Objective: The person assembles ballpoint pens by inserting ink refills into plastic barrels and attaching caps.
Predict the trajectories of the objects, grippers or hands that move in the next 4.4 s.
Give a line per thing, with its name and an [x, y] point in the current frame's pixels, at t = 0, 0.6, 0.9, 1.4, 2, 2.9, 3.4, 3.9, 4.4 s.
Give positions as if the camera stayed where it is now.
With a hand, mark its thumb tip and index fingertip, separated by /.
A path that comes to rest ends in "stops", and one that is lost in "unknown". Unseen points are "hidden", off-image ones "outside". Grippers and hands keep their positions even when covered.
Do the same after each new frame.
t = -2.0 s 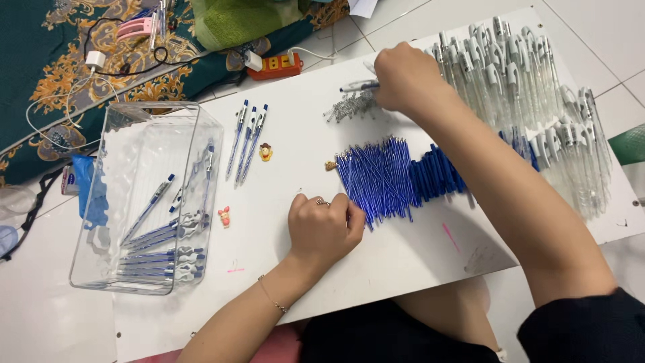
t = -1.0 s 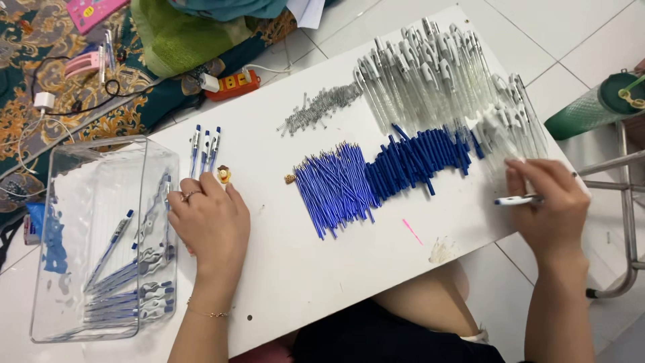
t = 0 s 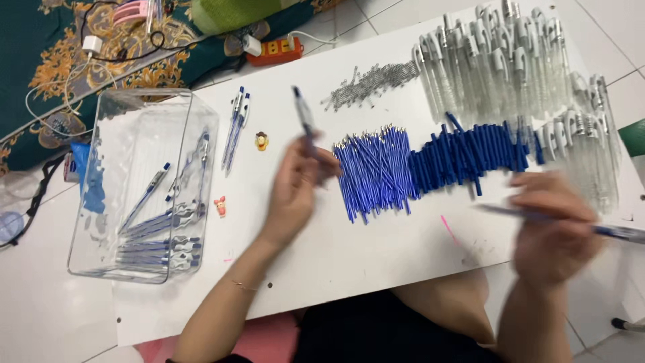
blue and white ballpoint pen: [569, 222] [458, 217] [460, 226] [520, 256] [615, 189] [479, 199] [508, 185] [476, 189] [374, 68]
clear pen with white clip: [306, 129] [363, 196] [367, 200] [380, 205] [391, 222] [373, 215] [437, 183] [447, 205] [401, 106]
blue ink refill: hidden hidden hidden hidden hidden hidden [391, 209] [395, 201] [358, 212]
left hand: [314, 160]/[320, 138] [358, 217]/[383, 206] [360, 228]/[388, 220] [367, 232]/[397, 226] [376, 228]/[399, 222] [368, 207]/[358, 168] [378, 217]/[397, 225] [379, 220]/[391, 225] [342, 196]/[335, 221]
right hand: [579, 228]/[516, 201] [429, 213]/[410, 205] [432, 221]/[413, 215] [487, 244]/[452, 234] [580, 148]/[560, 156] [456, 204]/[454, 185] [471, 164]/[457, 161] [414, 180]/[411, 178] [365, 88]/[383, 98]

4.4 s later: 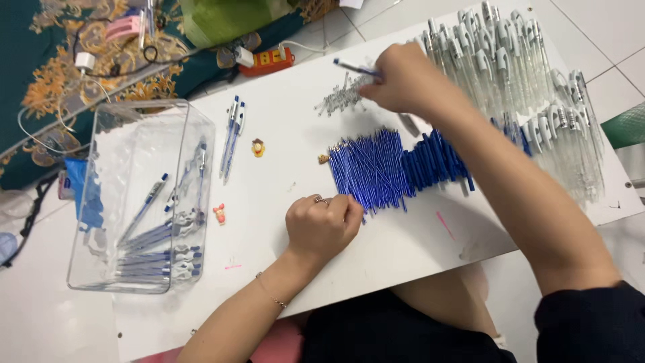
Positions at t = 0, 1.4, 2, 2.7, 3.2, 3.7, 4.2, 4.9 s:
blue and white ballpoint pen: [368, 71] [583, 202] [612, 251] [445, 218] [475, 239] [454, 220] [471, 228] [481, 164]
clear pen with white clip: [234, 141] [249, 132] [266, 131] [363, 198] [367, 199] [380, 212] [374, 212] [365, 213]
left hand: [343, 195]/[338, 220] [237, 149]/[234, 143] [254, 149]/[256, 141] [360, 203]/[381, 188] [358, 201]/[383, 193] [368, 213]/[398, 206] [372, 212]/[390, 222] [363, 205]/[373, 181]
right hand: [360, 90]/[378, 99] [585, 173]/[579, 164] [609, 200]/[583, 173] [391, 210]/[384, 195] [429, 201]/[406, 200] [423, 176]/[414, 180] [411, 197]/[408, 190] [452, 139]/[458, 136]

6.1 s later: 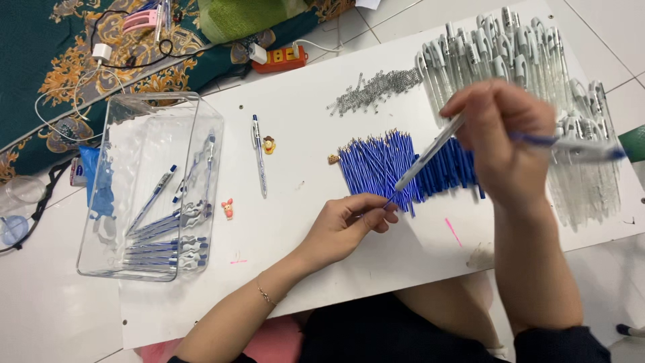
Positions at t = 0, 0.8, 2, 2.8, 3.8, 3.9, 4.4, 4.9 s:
blue and white ballpoint pen: [549, 142] [391, 108] hidden [622, 236] [468, 241] [470, 251] [482, 218] [517, 228]
clear pen with white clip: [259, 155] [259, 155] [259, 155] [288, 120] [388, 210] [388, 211] [412, 217] [419, 217]
blue ink refill: [391, 200] [372, 205] hidden hidden hidden hidden hidden hidden
left hand: [382, 211]/[393, 208] [373, 197]/[375, 197] [278, 157]/[258, 130] [275, 153]/[269, 130] [384, 225]/[406, 219] [384, 226]/[404, 220] [388, 227]/[413, 221] [394, 226]/[410, 222]
right hand: [478, 94]/[449, 118] [372, 113]/[367, 107] outside [621, 189]/[608, 193] [402, 224]/[404, 218] [398, 225]/[400, 219] [453, 199]/[421, 197] [460, 199]/[443, 206]

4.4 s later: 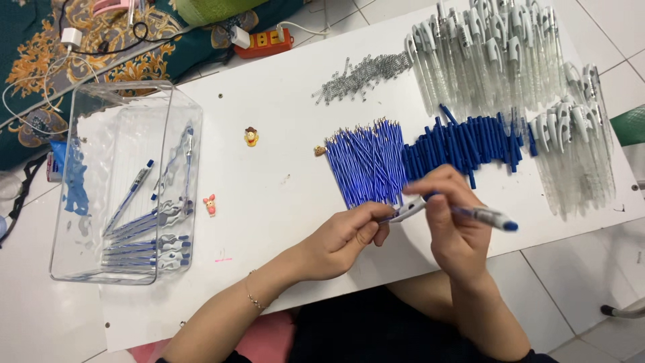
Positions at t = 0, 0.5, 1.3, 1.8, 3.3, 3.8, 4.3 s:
blue and white ballpoint pen: [469, 213] [504, 222] [477, 137] [460, 256] [337, 81] outside [617, 194]
clear pen with white clip: [395, 216] [400, 216] [373, 221] [381, 205] [341, 60] hidden hidden
left hand: [374, 222]/[400, 215] [380, 221]/[397, 216] [368, 219]/[371, 168] [357, 199]/[345, 179] [349, 183]/[333, 208] [180, 191]/[166, 179] [169, 208]/[150, 184]
right hand: [439, 193]/[407, 191] [446, 194]/[429, 200] [476, 140]/[468, 126] [413, 247]/[416, 191] [338, 88]/[361, 82] outside [602, 169]/[604, 147]

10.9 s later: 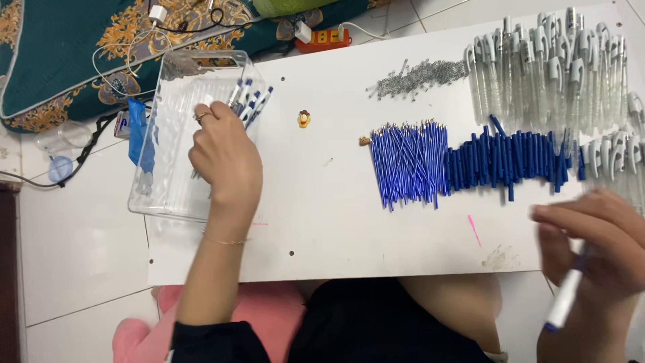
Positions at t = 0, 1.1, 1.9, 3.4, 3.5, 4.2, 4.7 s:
blue and white ballpoint pen: hidden [498, 127] [461, 164] [477, 139] [469, 140] [495, 167] [481, 130]
bunch of blue and white pens: [234, 123] [282, 112] stops
clear pen with white clip: hidden hidden [361, 132] [387, 149] [389, 150] [386, 177] [365, 171]
left hand: [217, 129]/[221, 117] [302, 116]/[289, 103] [358, 127]/[370, 109] [387, 150]/[410, 129] [389, 151]/[406, 129] [380, 162]/[407, 166] [366, 130]/[374, 127]

